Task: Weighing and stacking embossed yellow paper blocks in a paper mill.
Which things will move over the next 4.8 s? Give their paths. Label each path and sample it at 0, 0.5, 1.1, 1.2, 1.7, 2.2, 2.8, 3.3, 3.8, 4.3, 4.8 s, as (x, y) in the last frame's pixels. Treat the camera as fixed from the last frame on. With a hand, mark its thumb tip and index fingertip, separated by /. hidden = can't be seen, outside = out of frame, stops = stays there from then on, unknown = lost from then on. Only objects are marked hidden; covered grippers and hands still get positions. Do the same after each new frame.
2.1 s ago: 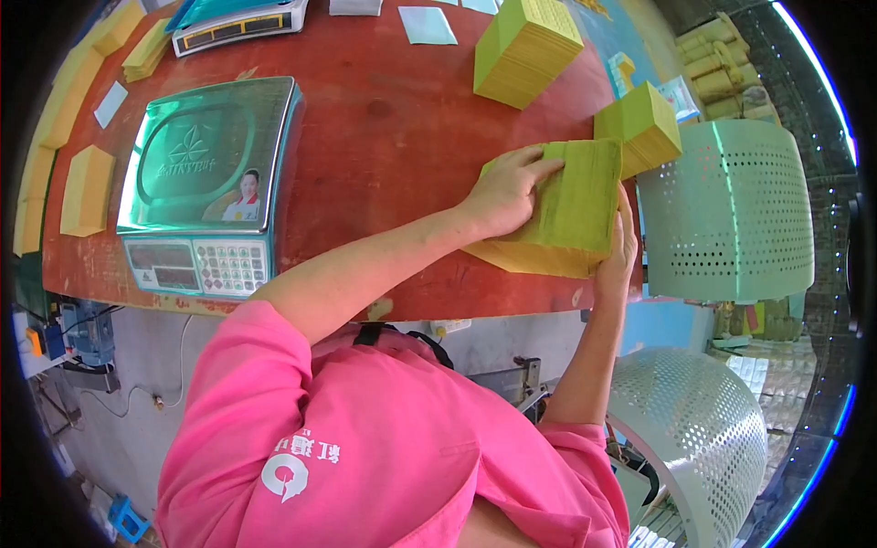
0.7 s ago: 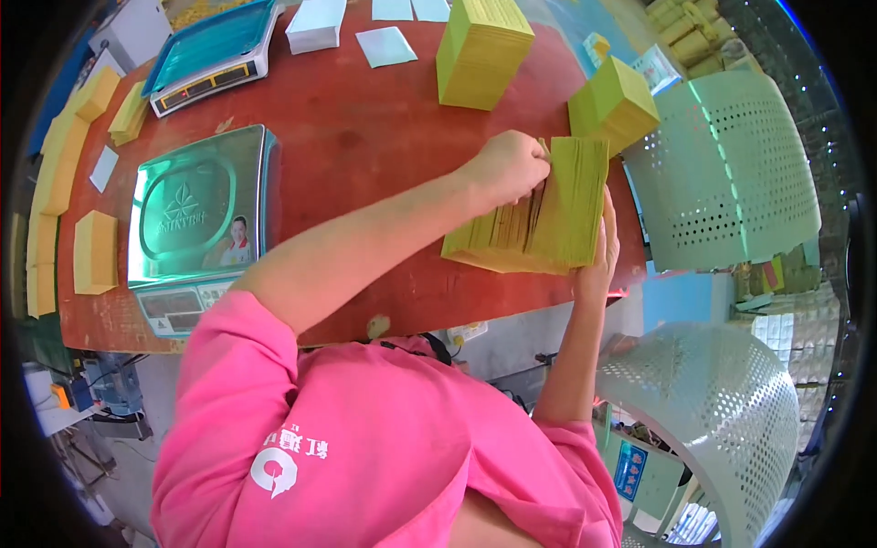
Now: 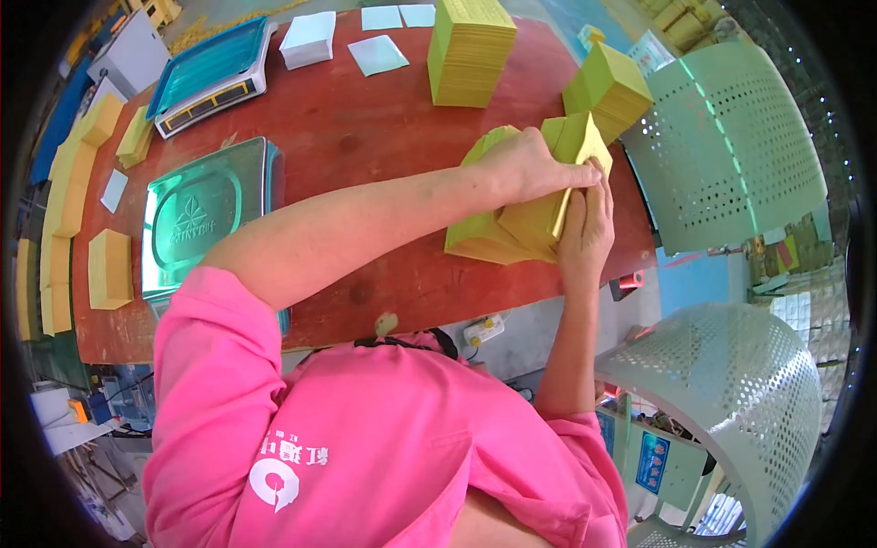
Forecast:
thick bundle of embossed yellow paper: (559, 185) (449, 70) (245, 191) (249, 191) (244, 197) (241, 197) (248, 196) (265, 177) (272, 176) (268, 169) (271, 169)
thin sheaf of embossed yellow paper: hidden hidden hidden hidden hidden (527, 199) (525, 205) (604, 165) (542, 188) stops
left hand: (590, 180)/(546, 176) (350, 42)/(377, 31) (188, 225)/(210, 202) (191, 224)/(213, 200) (188, 225)/(212, 198) (186, 229)/(210, 200) (196, 225)/(220, 198) (212, 203)/(241, 182) (217, 200)/(245, 176) (214, 193)/(241, 169) (216, 188)/(245, 164)
right hand: (582, 195)/(592, 166) (613, 203)/(612, 168) (523, 177)/(482, 164) (515, 180)/(478, 171) (518, 183)/(491, 171) (526, 168)/(512, 155) (523, 171)/(512, 166) (635, 165)/(624, 147) (570, 195)/(562, 188) (567, 192)/(558, 187) (562, 190)/(556, 183)

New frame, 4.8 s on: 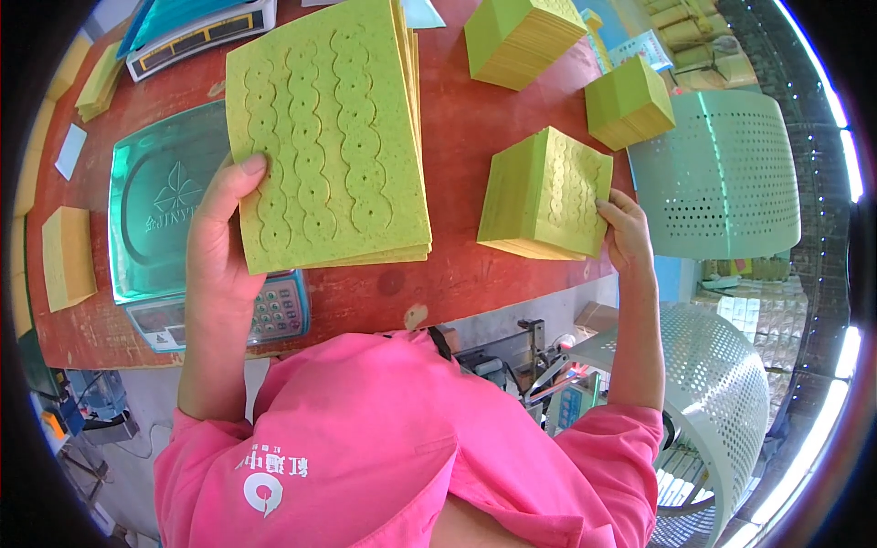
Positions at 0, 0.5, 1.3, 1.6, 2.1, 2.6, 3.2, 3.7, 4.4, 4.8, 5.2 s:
tall stack of embossed yellow paper: (526, 197) (526, 197) (526, 174) (532, 170) (561, 188) (565, 192) (565, 192) (515, 238) (495, 241) (514, 273) (494, 260)
thick bundle of embossed yellow paper: (329, 140) (529, 172) (580, 168) hidden hidden hidden hidden hidden hidden hidden hidden
left hand: (247, 162)/(283, 126) (478, 158)/(485, 144) (571, 156)/(550, 151) (570, 154)/(547, 152) (536, 269)/(524, 220) (479, 317)/(478, 303) (550, 182)/(534, 136) (551, 253)/(570, 205) (542, 269)/(556, 184) (533, 316)/(580, 242) (423, 239)/(429, 203)
right hand: (599, 200)/(590, 190) (629, 226)/(618, 202) (623, 188)/(600, 176) (610, 193)/(591, 178) (604, 224)/(596, 210) (584, 221)/(572, 206) (559, 197)/(540, 184) (538, 223)/(517, 217) (445, 314)/(435, 305) (460, 331)/(455, 299) (521, 338)/(525, 317)

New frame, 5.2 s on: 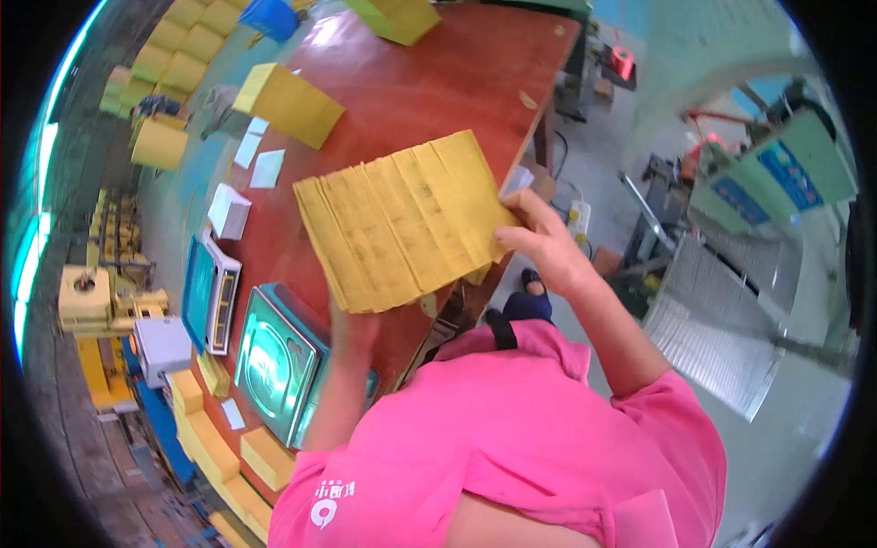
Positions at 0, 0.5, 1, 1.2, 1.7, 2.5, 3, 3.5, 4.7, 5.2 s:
tall stack of embossed yellow paper: (406, 222) (413, 214) (397, 222) (396, 220) (398, 217) (390, 229) (392, 228) (392, 230) stops
small block of embossed yellow paper: hidden hidden hidden hidden (441, 166) (443, 162) (439, 156) (442, 155) (468, 162) (469, 163)
left hand: (348, 271)/(351, 243) (375, 277)/(364, 254) (354, 269)/(338, 246) (368, 258)/(326, 235) (379, 247)/(337, 223) (380, 247)/(334, 223) (408, 243)/(375, 204) (411, 242)/(379, 205) (405, 244)/(356, 204) (406, 243)/(358, 206)
right hand: (498, 237)/(493, 216) (471, 201)/(469, 148) (459, 219)/(456, 161) (461, 217)/(458, 160) (464, 213)/(459, 159) (469, 210)/(448, 156) (469, 200)/(433, 151) (472, 194)/(430, 153) (477, 167)/(456, 100) (481, 163)/(456, 101)

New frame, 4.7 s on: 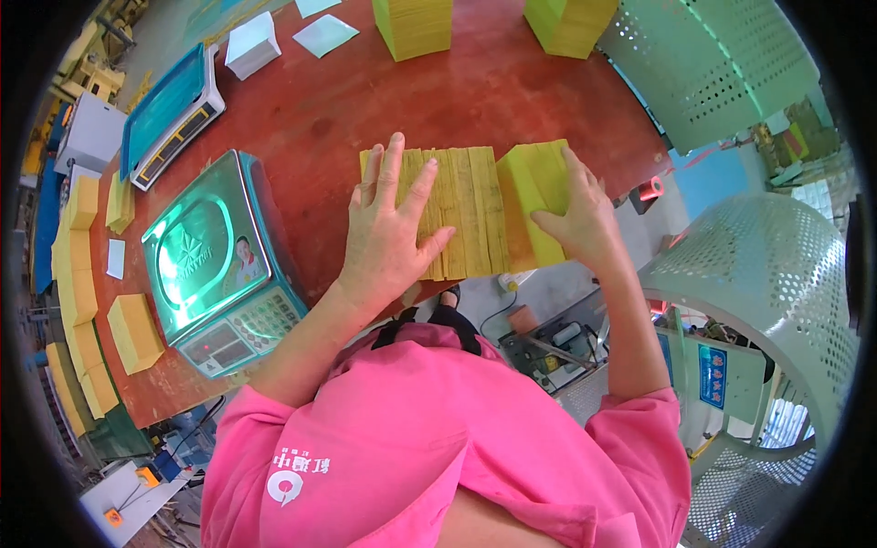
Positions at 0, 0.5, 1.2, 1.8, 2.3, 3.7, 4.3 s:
tall stack of embossed yellow paper: (438, 214) (440, 214) (433, 214) (433, 214) (438, 212) (457, 224) (462, 226)
small block of embossed yellow paper: (537, 203) (535, 202) (541, 211) (538, 224) (543, 219) (541, 153) (551, 214)
left hand: (440, 232)/(432, 165) (440, 231)/(429, 166) (408, 210)/(379, 152) (350, 197)/(365, 187) (343, 199)/(397, 171) (400, 230)/(480, 242) (385, 236)/(471, 232)
right hand: (542, 214)/(570, 149) (547, 214)/(567, 148) (555, 219)/(574, 151) (560, 229)/(573, 175) (563, 229)/(581, 166) (561, 182)/(576, 159) (559, 245)/(580, 252)

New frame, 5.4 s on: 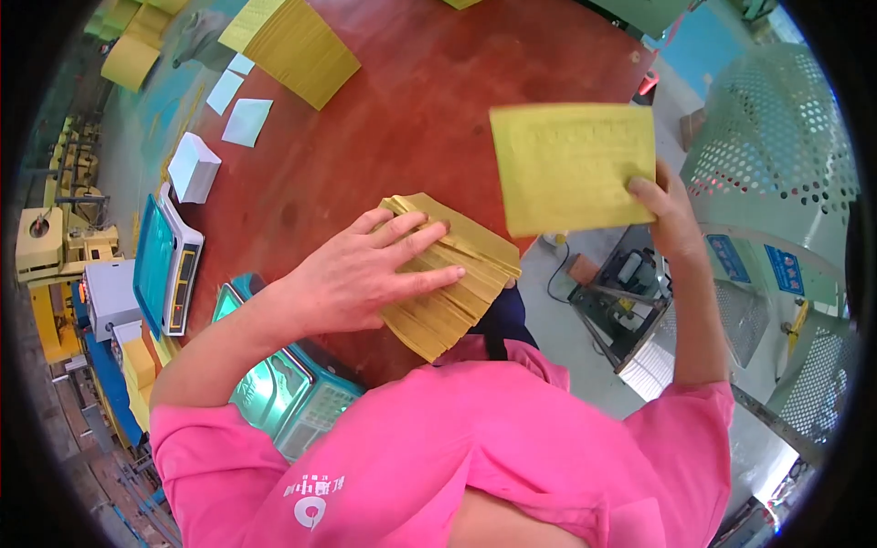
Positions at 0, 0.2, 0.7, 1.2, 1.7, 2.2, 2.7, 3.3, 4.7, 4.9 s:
tall stack of embossed yellow paper: (445, 277) (444, 278) (436, 284) (434, 253) (408, 217) (386, 193) (381, 216) (427, 270) (391, 226) (385, 199)
small block of embossed yellow paper: (573, 167) (504, 126) (473, 196) (479, 197) hidden hidden hidden hidden hidden hidden
left hand: (385, 306)/(457, 276) (386, 308)/(458, 277) (378, 320)/(437, 273) (375, 311)/(386, 289) (326, 290)/(313, 246) (315, 264)/(323, 241) (267, 253)/(299, 230) (329, 286)/(350, 268) (288, 283)/(307, 254) (290, 273)/(308, 243)
right hand: (623, 192)/(614, 162) (538, 202)/(581, 146) (546, 259)/(547, 201) (495, 165)/(479, 169) (522, 164)/(501, 134) (508, 125)/(485, 111) (487, 131)/(470, 147) (516, 216)/(515, 161) (505, 185)/(482, 160) (496, 169)/(478, 137)

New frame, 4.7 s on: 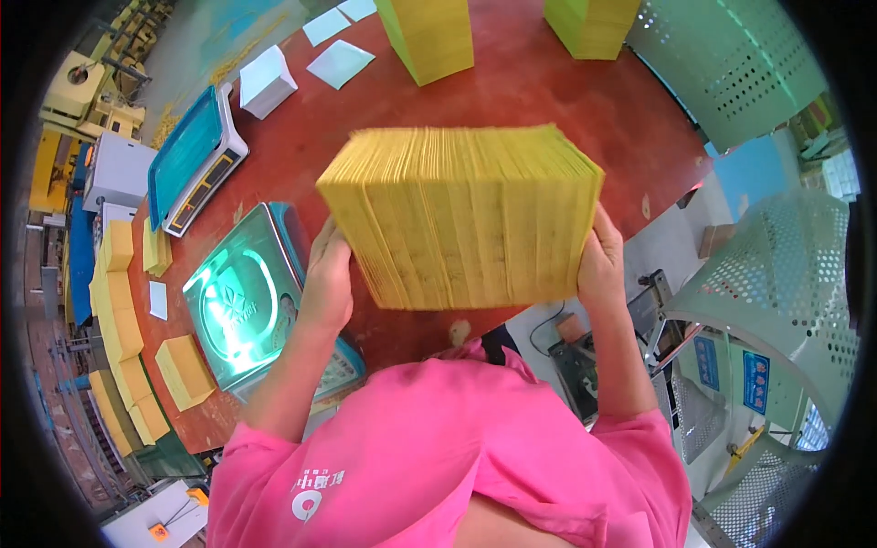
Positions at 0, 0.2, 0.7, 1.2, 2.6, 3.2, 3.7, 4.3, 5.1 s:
tall stack of embossed yellow paper: (463, 214) (465, 188) (464, 178) (480, 168) (514, 167) (514, 165) (515, 172) (529, 32) (534, 10)
left hand: (344, 225)/(371, 206) (349, 216)/(372, 196) (358, 204)/(378, 196) (376, 199)/(396, 174) (468, 170)/(495, 142) (428, 90)/(468, 87) (401, 158)/(428, 167) (517, 6)/(507, 30) (539, 62)/(505, 27)
right hand: (574, 221)/(562, 192) (570, 204)/(564, 172) (566, 184)/(558, 163) (563, 193)/(560, 157) (569, 179)/(571, 167) (593, 197)/(625, 159) (550, 276)/(568, 262) (545, 105)/(556, 94) (603, 62)/(610, 43)

